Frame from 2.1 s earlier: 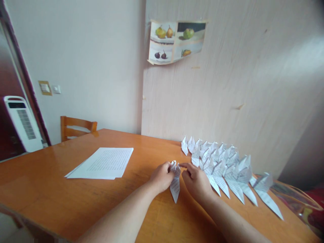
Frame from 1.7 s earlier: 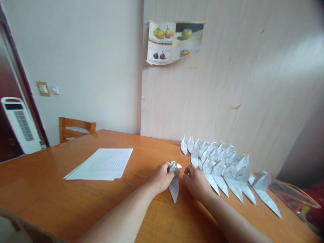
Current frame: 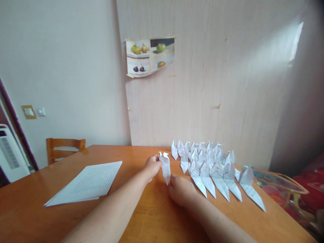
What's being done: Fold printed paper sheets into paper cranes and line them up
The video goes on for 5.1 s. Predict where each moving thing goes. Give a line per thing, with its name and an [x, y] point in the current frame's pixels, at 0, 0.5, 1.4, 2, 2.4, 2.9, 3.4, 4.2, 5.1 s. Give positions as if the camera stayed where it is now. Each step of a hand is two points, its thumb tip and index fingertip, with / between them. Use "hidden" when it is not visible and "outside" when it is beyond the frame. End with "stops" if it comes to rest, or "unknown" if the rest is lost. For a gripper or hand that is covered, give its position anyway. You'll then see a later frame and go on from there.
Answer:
printed paper crane: [166, 167] [172, 160] [175, 161] [175, 161] [175, 161] [176, 161] [175, 161] [158, 169] [166, 184]
left hand: [161, 165]/[163, 163] [171, 157]/[171, 156] [174, 159]/[174, 158] [174, 160]/[173, 157] unknown
right hand: [173, 186]/[171, 186] [173, 188]/[171, 185] [173, 189]/[171, 185] [173, 189]/[172, 185] [174, 188]/[171, 185] [174, 188]/[172, 186] [174, 188]/[172, 185] [173, 187]/[172, 187] [174, 165]/[174, 174]

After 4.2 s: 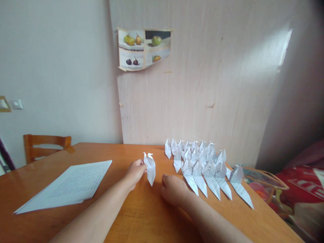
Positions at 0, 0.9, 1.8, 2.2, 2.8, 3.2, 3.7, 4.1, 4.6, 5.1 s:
printed paper crane: [150, 168] [157, 184] stops
left hand: [146, 168]/[147, 168] [157, 179]/[157, 179] stops
right hand: [165, 188]/[163, 187] [167, 165]/[167, 174] [159, 170]/[166, 173] [161, 169]/[166, 172] [162, 168]/[165, 171] [163, 171]/[166, 171] [163, 173]/[167, 173] [163, 174]/[167, 175] [170, 169]/[171, 172] [163, 169]/[164, 176]

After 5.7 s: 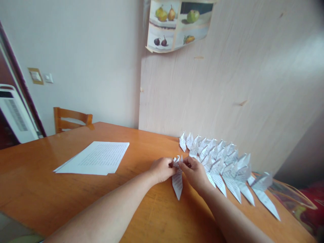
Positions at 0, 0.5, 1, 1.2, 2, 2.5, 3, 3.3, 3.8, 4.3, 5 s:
left hand: [180, 170]/[175, 170] [181, 167]/[176, 168] [187, 167]/[178, 168] [186, 168]/[178, 168] [183, 169]/[178, 169] [184, 168]/[181, 166] [184, 167]/[183, 167] [184, 166]/[184, 168] [186, 165]/[184, 169] [184, 164]/[183, 169] [182, 166]/[182, 168]

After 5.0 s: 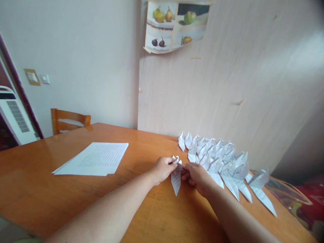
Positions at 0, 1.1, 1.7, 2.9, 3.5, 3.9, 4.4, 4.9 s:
right hand: [183, 166]/[183, 169] [186, 161]/[189, 164] [187, 160]/[188, 163] [189, 154]/[187, 162] [181, 160]/[183, 165] [183, 159]/[183, 162] [186, 164]/[184, 160] [181, 165]/[181, 165]

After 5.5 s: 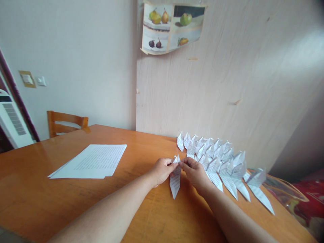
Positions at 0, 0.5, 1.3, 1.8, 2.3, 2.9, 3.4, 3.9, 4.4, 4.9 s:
printed paper crane: [175, 178] [176, 177] [176, 176] [173, 172] [171, 166] [178, 155] [182, 152] stops
left hand: [182, 164]/[179, 170] [183, 165]/[179, 169] [177, 168]/[179, 167] [172, 166]/[173, 164] [171, 164]/[171, 162] [177, 151]/[178, 149] [182, 146]/[182, 146] [182, 145]/[181, 145] [182, 145]/[180, 144] [176, 151]/[173, 146]
right hand: [179, 162]/[181, 166] [180, 162]/[181, 164] [185, 164]/[185, 166] [183, 166]/[183, 167] [184, 178]/[183, 178] [183, 182]/[181, 181] stops

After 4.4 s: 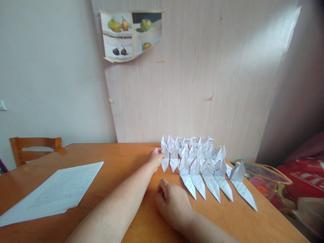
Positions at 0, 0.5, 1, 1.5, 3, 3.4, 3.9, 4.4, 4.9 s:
left hand: [165, 150]/[164, 150] [158, 159]/[155, 153] [140, 177]/[138, 171] [130, 191]/[130, 187] [134, 195]/[138, 197] [137, 194]/[139, 197] stops
right hand: [164, 196]/[160, 195] [164, 195]/[160, 194] [162, 194]/[159, 193] [161, 195]/[160, 193] [164, 193]/[163, 193] [161, 184]/[162, 184] [159, 173]/[164, 177] [159, 173]/[165, 175] [158, 175]/[162, 176]

